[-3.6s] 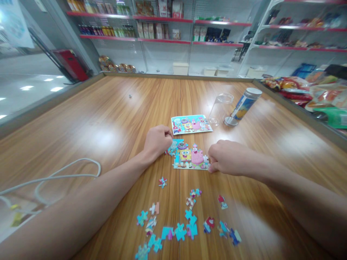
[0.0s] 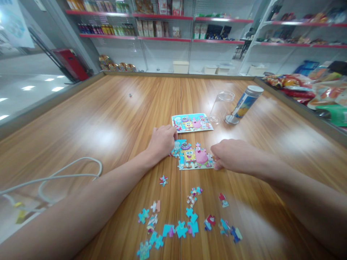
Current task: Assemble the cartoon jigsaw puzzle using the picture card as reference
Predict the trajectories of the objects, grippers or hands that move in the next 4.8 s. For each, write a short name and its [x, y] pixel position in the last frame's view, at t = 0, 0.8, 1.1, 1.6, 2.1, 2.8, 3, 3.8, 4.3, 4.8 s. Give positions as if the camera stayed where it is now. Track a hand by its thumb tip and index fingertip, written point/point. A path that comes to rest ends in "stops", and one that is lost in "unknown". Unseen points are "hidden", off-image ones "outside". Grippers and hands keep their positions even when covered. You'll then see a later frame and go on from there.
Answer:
left hand: [171, 136]/[175, 140] [171, 137]/[175, 140] [171, 137]/[175, 140] [171, 137]/[175, 140] [171, 137]/[175, 140] [184, 141]/[176, 140] [185, 140]/[175, 140] [186, 140]/[176, 140] [182, 131]/[173, 140] [175, 132]/[172, 140]

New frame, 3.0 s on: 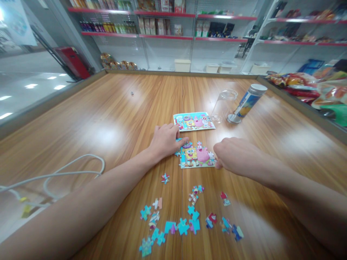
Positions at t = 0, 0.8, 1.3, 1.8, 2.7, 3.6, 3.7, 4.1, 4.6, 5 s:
left hand: [186, 139]/[177, 138] [188, 138]/[177, 138] [184, 130]/[175, 138] [176, 130]/[174, 138] [178, 124]/[177, 136] [182, 129]/[175, 141] [185, 132]/[179, 143] [191, 143]/[186, 152] [186, 136]/[183, 145] [186, 135]/[183, 146]
right hand: [220, 160]/[223, 160] [221, 161]/[224, 162] [220, 162]/[225, 161] [220, 161]/[224, 161] [219, 162]/[224, 162] [220, 161]/[225, 161] [220, 157]/[222, 159] [204, 158]/[205, 160] [206, 159]/[202, 160] [206, 159]/[203, 161]

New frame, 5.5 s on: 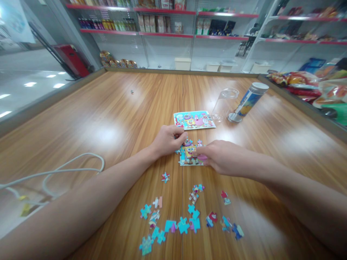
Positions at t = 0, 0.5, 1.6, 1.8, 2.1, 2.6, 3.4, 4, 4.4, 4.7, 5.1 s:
left hand: [186, 135]/[184, 145] [181, 130]/[177, 141] [180, 130]/[174, 140] [180, 130]/[174, 140] [180, 130]/[174, 140] [180, 130]/[174, 140] [177, 127]/[175, 137] [176, 126]/[169, 135] stops
right hand: [205, 160]/[200, 160] [205, 163]/[200, 159] [204, 162]/[199, 159] [203, 163]/[200, 160] [203, 162]/[200, 159] [203, 162]/[200, 159] [204, 135]/[212, 137] [202, 137]/[209, 140] stops

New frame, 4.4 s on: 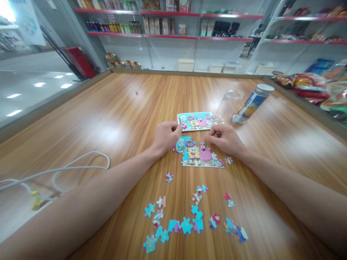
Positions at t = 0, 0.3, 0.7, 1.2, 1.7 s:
right hand: [206, 138]/[212, 141] [205, 138]/[211, 140] [205, 138]/[211, 141] [204, 138]/[210, 141] [219, 120]/[216, 145]

